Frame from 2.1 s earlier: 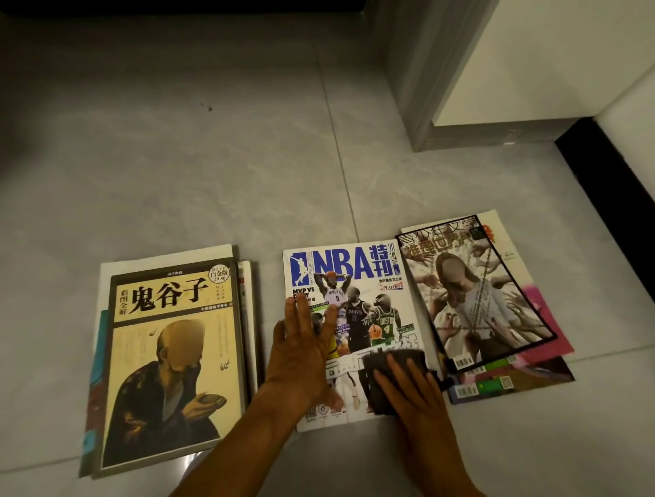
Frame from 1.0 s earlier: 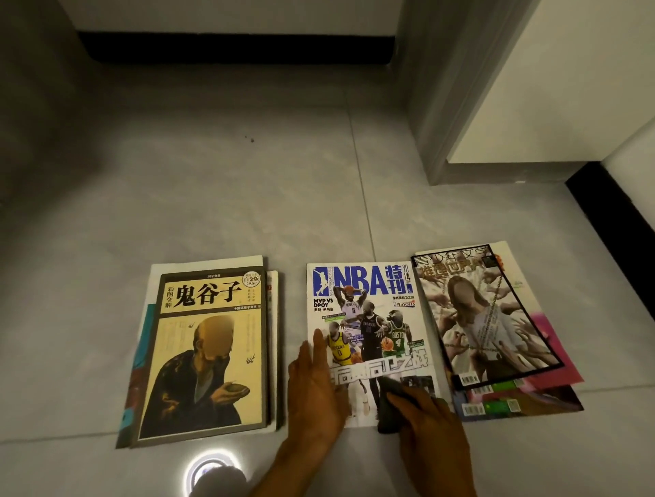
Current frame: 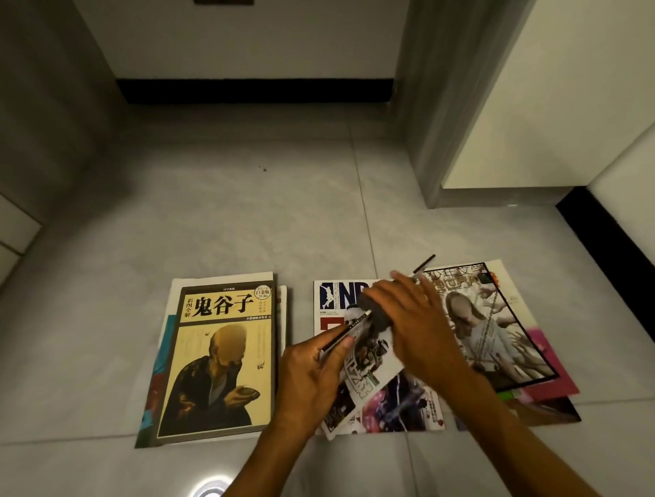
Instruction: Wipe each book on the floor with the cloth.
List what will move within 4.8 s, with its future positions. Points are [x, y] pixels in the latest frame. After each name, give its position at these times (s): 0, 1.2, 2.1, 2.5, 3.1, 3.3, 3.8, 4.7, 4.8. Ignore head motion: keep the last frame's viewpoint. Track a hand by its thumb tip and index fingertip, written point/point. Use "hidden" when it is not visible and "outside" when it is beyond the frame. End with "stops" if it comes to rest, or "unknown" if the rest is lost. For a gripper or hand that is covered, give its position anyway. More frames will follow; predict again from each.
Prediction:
dark grey cloth: [377, 310] [363, 319] [458, 312] [433, 319] [400, 339] [360, 345] [346, 335] [367, 309] [343, 309]
NBA magazine with a three-player white cover and a dark reverse cover: [366, 354] [380, 370] [393, 344] [383, 350] [367, 374] stops
left hand: [352, 340]/[356, 330] [336, 347]/[342, 355] [410, 420]/[410, 358] [344, 343]/[350, 358] [334, 370]/[326, 368] [328, 367]/[322, 370] [328, 366]/[321, 367] [330, 374]/[319, 366] [326, 376]/[318, 369]
right hand: [395, 326]/[375, 293] [380, 327]/[359, 305] [425, 309]/[403, 315] [397, 347]/[387, 326] [391, 355]/[402, 322] [340, 395]/[348, 352] [338, 368]/[339, 335] [354, 337]/[359, 303] [330, 346]/[329, 305]

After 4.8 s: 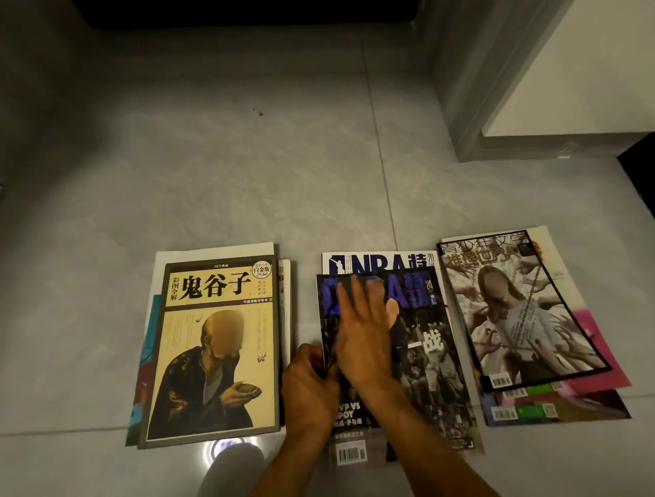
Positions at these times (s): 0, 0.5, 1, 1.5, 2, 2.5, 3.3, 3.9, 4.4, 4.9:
dark grey cloth: [359, 287] [347, 288] [363, 284] [394, 283] [351, 290] [365, 312] [344, 292] [378, 347] [412, 401] [412, 272]
left hand: [340, 365]/[331, 358] [341, 364]/[334, 364] [339, 364]/[330, 361] [344, 361]/[332, 359] [321, 355]/[331, 359] [323, 350]/[330, 356] [318, 349]/[326, 350] [323, 351]/[330, 355] stops
right hand: [344, 329]/[343, 283] [337, 320]/[333, 276] [347, 318]/[344, 274] [376, 307]/[388, 267] [357, 325]/[332, 294] [369, 335]/[350, 317] [360, 303]/[339, 280] [398, 364]/[375, 341] [421, 426]/[399, 394] [431, 280]/[411, 262]

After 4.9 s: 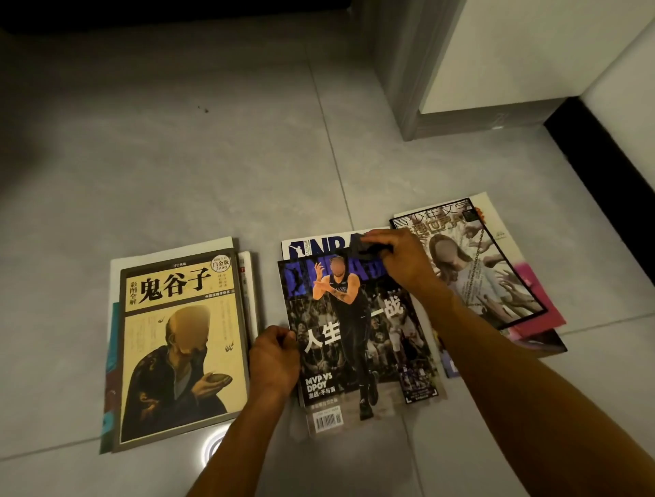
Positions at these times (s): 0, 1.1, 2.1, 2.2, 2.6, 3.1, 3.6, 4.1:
dark grey cloth: [366, 248] [329, 267] [479, 205] [487, 176] [324, 254] [251, 310] [448, 183] [466, 186]
NBA magazine with a three-player white cover and a dark reverse cover: [354, 336] [370, 341] [332, 298] [325, 295] [333, 296] [370, 271] [345, 302] [374, 292]
left hand: [290, 331]/[294, 334] [336, 335]/[335, 312] [301, 302]/[291, 286] [301, 297]/[293, 286] [312, 307]/[311, 299] [300, 316]/[301, 308] [305, 311]/[297, 294] [304, 331]/[308, 306]
right hand: [384, 253]/[365, 239] [308, 281]/[327, 252] [466, 206]/[485, 158] [462, 185]/[499, 118] [345, 263]/[318, 212] [275, 322]/[238, 284] [438, 198]/[432, 165] [445, 200]/[429, 157]

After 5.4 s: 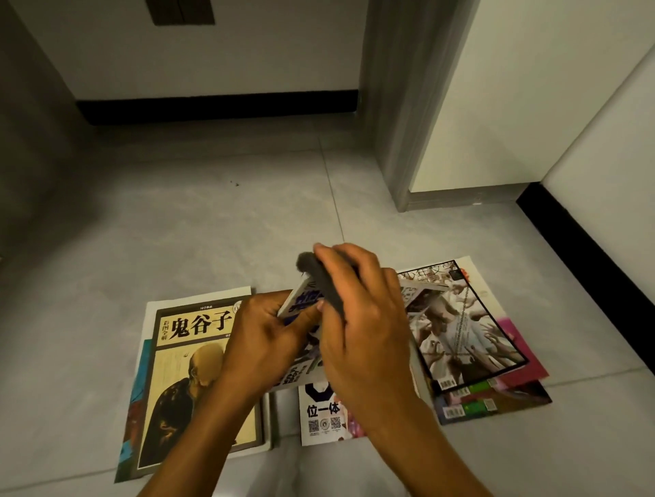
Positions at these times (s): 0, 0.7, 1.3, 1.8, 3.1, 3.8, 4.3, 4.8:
dark grey cloth: [322, 279] [415, 289] [359, 262] [358, 275] [409, 354] [538, 307] [392, 324] [362, 354]
NBA magazine with a three-player white cover and a dark reverse cover: [322, 333] [317, 345] [317, 349] [316, 341] [347, 333] [472, 322] [466, 328] [466, 328]
left hand: [323, 303]/[330, 307] [284, 326]/[280, 318] [346, 309]/[349, 292] [327, 301]/[332, 282] [368, 385]/[374, 396] [325, 376]/[334, 380] [321, 383]/[324, 381] [320, 401]/[310, 366]
right hand: [328, 294]/[325, 246] [404, 292]/[410, 270] [345, 278]/[343, 242] [360, 285]/[349, 248] [375, 357]/[391, 335] [518, 318]/[538, 299] [376, 332]/[390, 310] [361, 367]/[364, 337]

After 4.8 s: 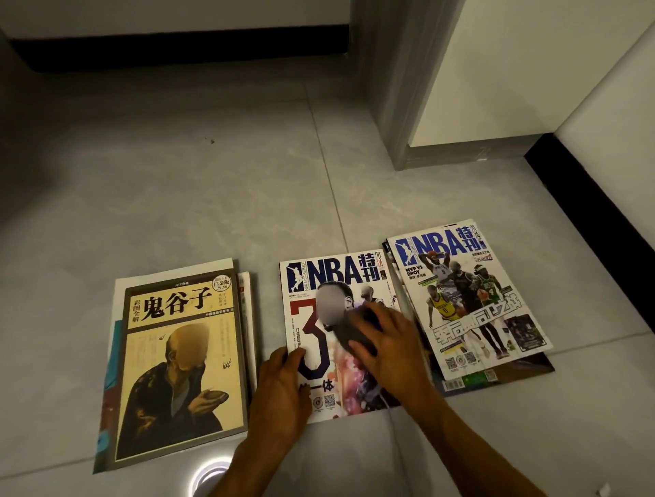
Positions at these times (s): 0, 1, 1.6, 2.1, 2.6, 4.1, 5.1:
dark grey cloth: [355, 329] [356, 281] [345, 280] [349, 274] [354, 267] [328, 269] [300, 329]
left hand: [311, 380]/[299, 344] [311, 375]/[293, 318] [314, 375]/[297, 322] [310, 373]/[295, 317] [311, 374]/[294, 318] [311, 373]/[294, 319] [305, 372]/[280, 329]
right hand: [354, 342]/[357, 311] [342, 318]/[343, 268] [320, 310]/[336, 263] [347, 272]/[366, 249] [354, 254]/[365, 254] [330, 311]/[324, 272] [317, 337]/[293, 318]

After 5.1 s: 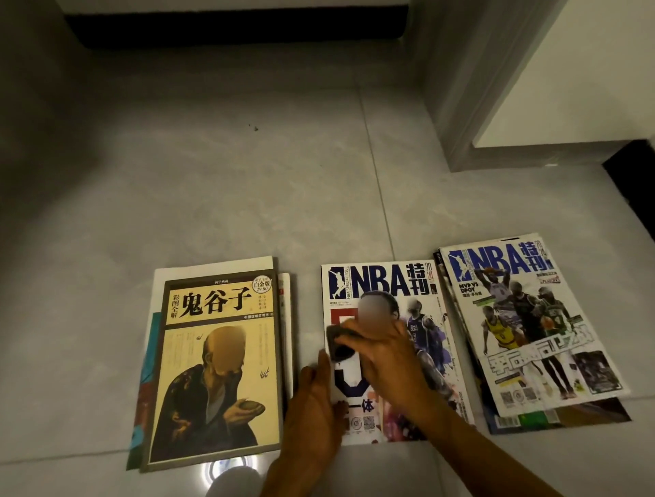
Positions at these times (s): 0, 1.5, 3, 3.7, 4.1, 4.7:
dark grey cloth: [342, 342] [361, 386] [338, 292] [390, 373] [402, 274] [433, 444]
left hand: [346, 391]/[321, 340] [328, 355]/[336, 362] [356, 414]/[331, 351] [347, 396]/[348, 326] [352, 401]/[349, 331] [359, 405]/[347, 333]
right hand: [359, 352]/[335, 330] [373, 407]/[358, 382] [351, 315]/[335, 294] [404, 393]/[386, 365] [416, 283]/[400, 268] [434, 467]/[422, 434]

